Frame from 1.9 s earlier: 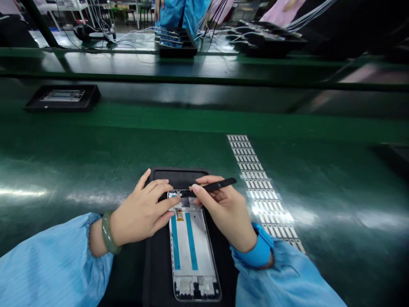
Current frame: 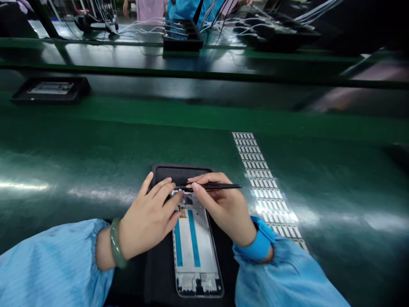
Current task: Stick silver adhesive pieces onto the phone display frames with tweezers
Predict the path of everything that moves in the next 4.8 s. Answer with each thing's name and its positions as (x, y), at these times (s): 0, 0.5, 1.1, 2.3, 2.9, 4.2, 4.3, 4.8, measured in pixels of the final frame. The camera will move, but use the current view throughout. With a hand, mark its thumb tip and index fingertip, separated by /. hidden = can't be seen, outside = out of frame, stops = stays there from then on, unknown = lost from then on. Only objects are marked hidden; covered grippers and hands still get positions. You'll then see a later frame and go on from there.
black tweezers: (212, 187) (211, 190) (213, 190) (211, 185) (210, 182) (209, 186) (208, 187) (255, 183)
right hand: (195, 185)/(198, 183) (195, 188)/(195, 186) (196, 188)/(197, 186) (194, 182)/(196, 181) (193, 181)/(195, 180) (194, 182)/(193, 182) (194, 183)/(193, 183) (229, 173)/(233, 171)

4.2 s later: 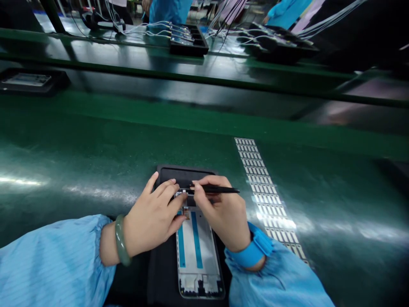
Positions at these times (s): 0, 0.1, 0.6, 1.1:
black tweezers: (213, 189) (212, 190) (259, 188) (356, 213)
left hand: (186, 214)/(188, 196) (186, 214)/(187, 197) (184, 215)/(184, 201) (253, 250)/(221, 228)
right hand: (198, 185)/(198, 184) (198, 186)/(197, 185) (233, 177)/(237, 175) (323, 187)/(337, 190)

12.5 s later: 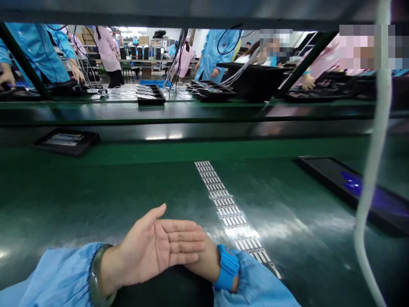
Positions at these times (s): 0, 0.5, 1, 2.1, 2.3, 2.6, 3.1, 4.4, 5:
black tweezers: hidden (202, 213) (347, 288) (308, 260) (272, 239) (219, 225) (177, 221) (215, 221) (167, 214)
sheet of silver adhesive pieces: (226, 210) (226, 210) (226, 210) (226, 210) (226, 210) (226, 210) (226, 210) (162, 187) (138, 189)
left hand: (166, 203)/(200, 229) (189, 245)/(183, 253) (227, 272)/(231, 255) (263, 273)/(257, 260) (238, 246)/(228, 248) (195, 248)/(186, 251) (156, 254)/(152, 255) (175, 225)/(174, 201) (144, 223)/(146, 205)

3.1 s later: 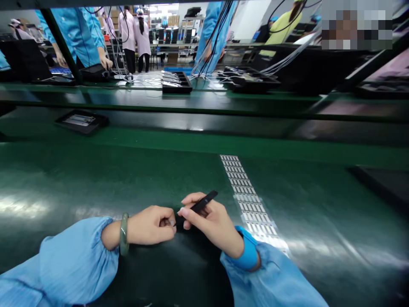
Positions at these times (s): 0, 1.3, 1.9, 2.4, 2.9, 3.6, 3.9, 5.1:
black tweezers: (198, 206) (237, 214) (187, 199) (192, 201) (193, 197) (194, 197) (195, 195) (194, 217)
sheet of silver adhesive pieces: (247, 200) (183, 174) (162, 172) (167, 180) (168, 186) stops
left hand: (173, 230)/(170, 230) (192, 211)/(193, 190) (163, 203)/(167, 189) (166, 202)/(170, 206) (168, 200)/(172, 209) (165, 199)/(168, 202) (167, 197)/(170, 202) (164, 207)/(169, 210)
right hand: (181, 209)/(184, 203) (225, 208)/(219, 202) (174, 200)/(169, 193) (174, 198)/(172, 204) (172, 196)/(173, 205) (174, 192)/(174, 204) (172, 192)/(176, 205) (174, 215)/(168, 218)

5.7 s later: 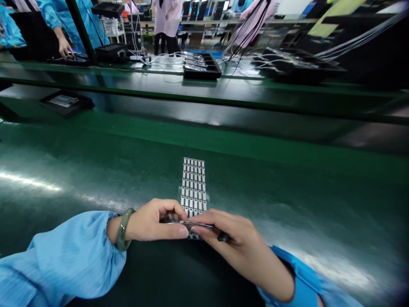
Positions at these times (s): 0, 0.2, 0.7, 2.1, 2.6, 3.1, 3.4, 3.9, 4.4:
black tweezers: (220, 235) (216, 251) (223, 238) (213, 247) (214, 242) (211, 233) (223, 221) (213, 214) (210, 212)
sheet of silver adhesive pieces: (194, 200) (194, 200) (194, 197) (194, 196) (195, 197) (195, 196) (196, 196) (193, 190) (193, 192)
left hand: (190, 233)/(186, 225) (192, 226)/(182, 230) (184, 225)/(192, 214) (183, 238)/(188, 233) (182, 238)/(188, 234) (182, 238)/(190, 233) (181, 238)/(190, 233) (190, 252)/(193, 228) (189, 244)/(191, 228)
right hand: (196, 227)/(186, 225) (193, 236)/(185, 235) (201, 225)/(191, 217) (199, 240)/(188, 236) (199, 238)/(188, 237) (194, 235)/(191, 237) (201, 220)/(194, 217) (203, 213)/(195, 198) (202, 212)/(193, 198)

